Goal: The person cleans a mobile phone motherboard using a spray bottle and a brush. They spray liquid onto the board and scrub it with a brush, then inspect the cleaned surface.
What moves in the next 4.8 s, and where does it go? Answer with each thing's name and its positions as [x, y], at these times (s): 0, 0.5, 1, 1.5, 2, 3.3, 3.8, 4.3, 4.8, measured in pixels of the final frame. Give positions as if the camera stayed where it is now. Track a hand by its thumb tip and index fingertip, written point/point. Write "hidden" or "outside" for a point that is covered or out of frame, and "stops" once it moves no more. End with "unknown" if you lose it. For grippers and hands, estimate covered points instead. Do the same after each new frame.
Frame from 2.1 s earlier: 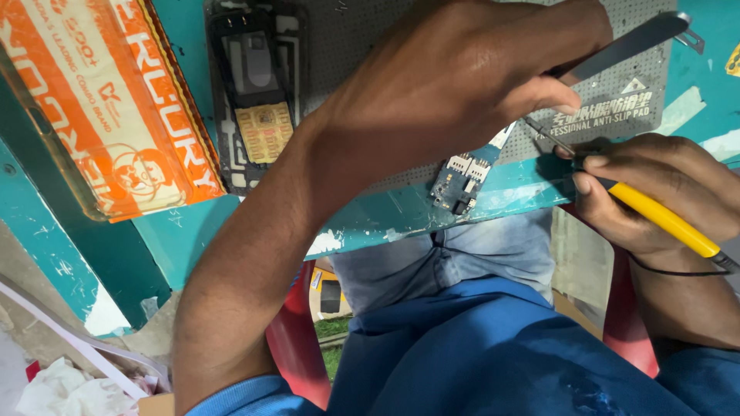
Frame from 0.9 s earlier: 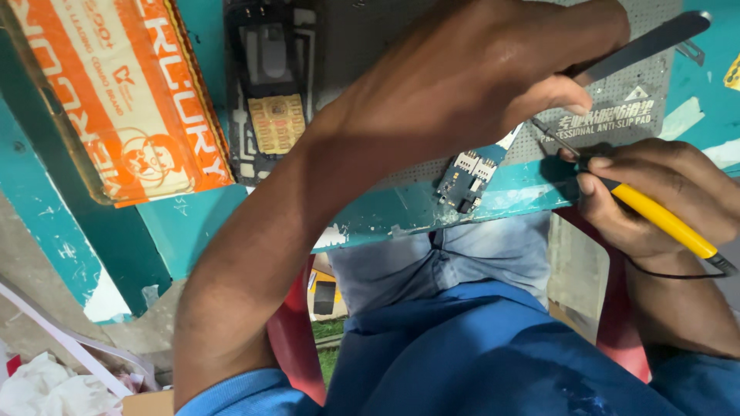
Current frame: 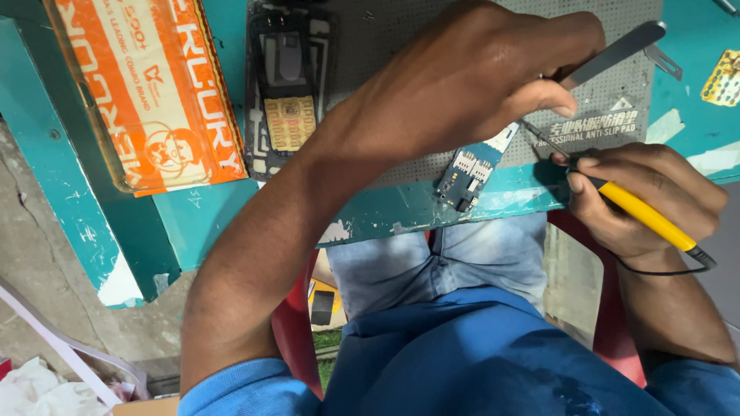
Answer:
yellow-handled soldering iron: [613, 193] [617, 194] [688, 186] [688, 168] [683, 163] [684, 172] [586, 144] [538, 168] [576, 208]
metal tweezers: [601, 61] [602, 65] [612, 54] outside [499, 81] [502, 41] [521, 165] [487, 188] [525, 219]
left hand: [578, 114]/[574, 60] [581, 115]/[577, 63] [590, 114]/[583, 62] [517, 21]/[527, 23] [488, 123]/[512, 84] [513, 76]/[495, 42] [590, 191]/[580, 146] [547, 203]/[544, 166] [579, 238]/[583, 211]
right hand: [569, 173]/[592, 163] [570, 174]/[593, 160] [660, 183]/[681, 160] [674, 172]/[693, 148] [666, 156]/[668, 132] [666, 195]/[702, 156] [574, 175]/[583, 177] outside outside

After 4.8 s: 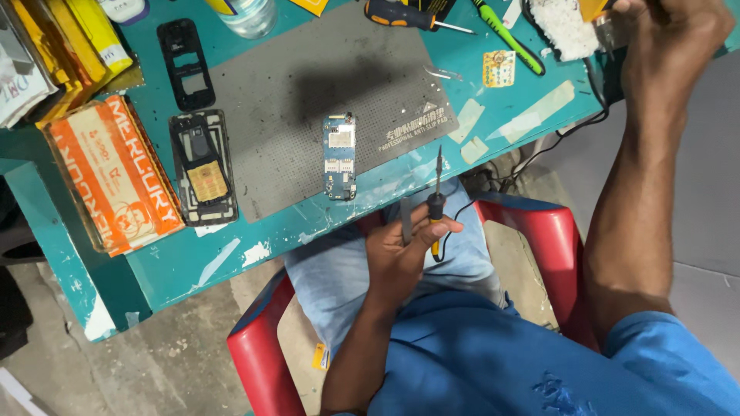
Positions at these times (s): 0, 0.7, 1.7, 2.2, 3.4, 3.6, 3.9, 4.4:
yellow-handled soldering iron: [436, 206] [452, 211] [456, 214] [463, 216] [693, 62] [681, 36] [679, 22] [681, 2]
metal tweezers: [406, 223] [420, 227] [426, 229] [432, 230] [469, 162] [456, 161] stops
left hand: [442, 224]/[446, 208] [454, 231]/[457, 210] [459, 234]/[465, 221] [467, 235]/[474, 228] [502, 158]/[497, 136] [485, 147]/[486, 135] stops
right hand: [634, 11]/outside [617, 4]/outside [654, 5]/[646, 25] [650, 11]/[645, 11] [693, 110]/[705, 88] [693, 86]/[709, 64] [685, 64]/[706, 46] [690, 46]/[708, 30]

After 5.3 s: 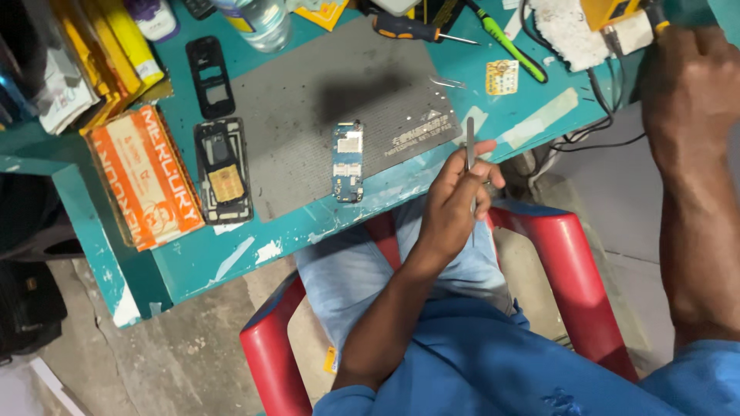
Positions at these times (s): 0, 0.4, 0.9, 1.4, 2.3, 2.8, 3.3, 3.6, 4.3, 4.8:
blue phone motherboard: [348, 162] [348, 162] [348, 162] [344, 161] [344, 172] [343, 169] [317, 182] [287, 190] [248, 186] [243, 185]
metal tweezers: [471, 156] [489, 169] [492, 134] [444, 170] [471, 173] [459, 152] [391, 120] [388, 113] [388, 107] [388, 101]
left hand: [479, 164]/[494, 147] [492, 185]/[501, 170] [366, 198]/[343, 175] [366, 202]/[328, 176] [352, 200]/[330, 160] [355, 195]/[319, 158] [341, 196]/[290, 165] [307, 197]/[256, 170] [211, 174]/[242, 138] [208, 172]/[244, 136]
right hand: [678, 67]/[667, 62] [500, 211]/[503, 170] [452, 135]/[459, 126] [414, 163]/[420, 142] [456, 165]/[461, 154] [446, 149]/[447, 135] [396, 149]/[393, 112] [391, 160]/[401, 108] [265, 7]/outside outside

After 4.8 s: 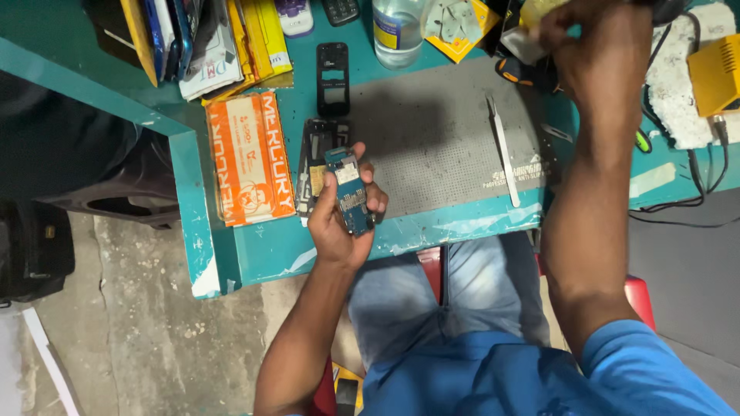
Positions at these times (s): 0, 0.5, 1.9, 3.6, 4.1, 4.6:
clear spray bottle: [398, 25] [398, 25] [398, 25] [398, 25] [398, 25] [403, 44]
black and yellow box: hidden hidden [519, 34] hidden hidden [544, 90]
right hand: [548, 38]/[555, 26] [555, 45]/[548, 41] [540, 26]/[565, 0] unknown

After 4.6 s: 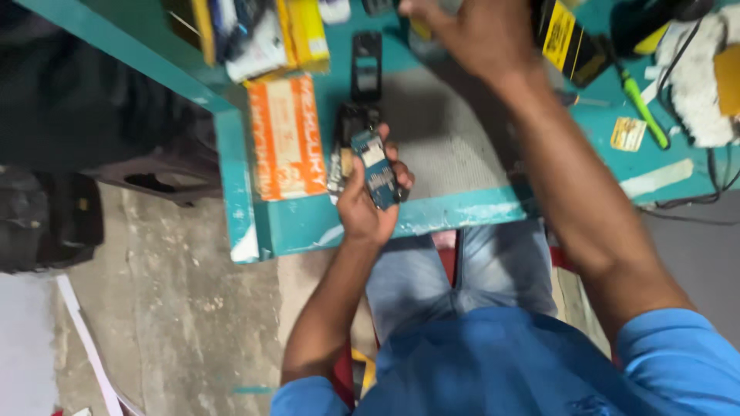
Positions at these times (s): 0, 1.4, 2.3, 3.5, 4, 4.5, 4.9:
blue phone motherboard: [376, 170] [407, 182] [405, 183] [400, 184] [379, 182] [390, 187] [429, 197]
clear spray bottle: [428, 25] [448, 248] [441, 233] [486, 256] [515, 163] [508, 159] [516, 156]
left hand: [350, 160]/[381, 130] [381, 162]/[424, 147] [374, 165]/[418, 146] [368, 171]/[410, 143] [353, 176]/[379, 133] [364, 177]/[393, 139] [410, 184]/[442, 156]
right hand: [422, 16]/outside [423, 240]/[436, 174] [426, 229]/[438, 173] [514, 285]/[533, 179] [468, 166]/[596, 146] [483, 200]/[609, 115] [552, 147]/[578, 123]

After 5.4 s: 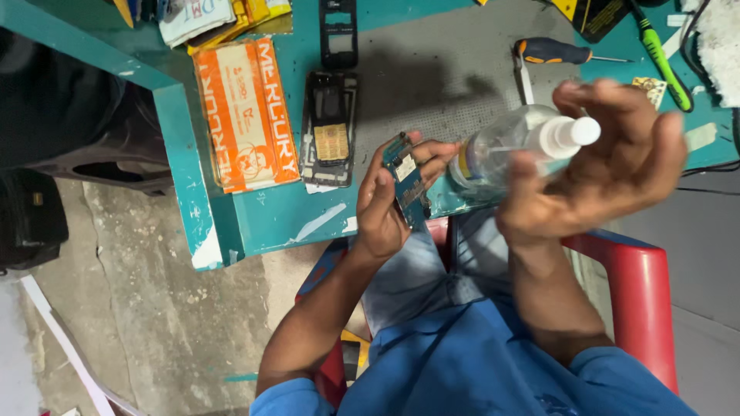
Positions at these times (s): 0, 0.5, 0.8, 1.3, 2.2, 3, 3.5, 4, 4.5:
blue phone motherboard: [407, 181] [376, 176] [372, 171] [384, 170] [381, 172] [399, 176] [402, 176] [394, 177] [391, 174]
clear spray bottle: [517, 153] [542, 162] [499, 254] [443, 255] [448, 270] [458, 233] [457, 235] [453, 252] [451, 277]
left hand: [380, 170]/[417, 133] [344, 166]/[385, 131] [339, 166]/[375, 126] [346, 163]/[385, 125] [338, 154]/[387, 122] [361, 147]/[418, 132] [366, 143]/[417, 135] [354, 147]/[413, 132] [350, 146]/[408, 130]
right hand: [493, 149]/[642, 125] [511, 148]/[611, 126] [505, 242]/[553, 172] [420, 241]/[434, 186] [422, 259]/[431, 198] [421, 209]/[418, 137] [420, 215]/[414, 144] [416, 232]/[414, 169] [419, 267]/[413, 201]

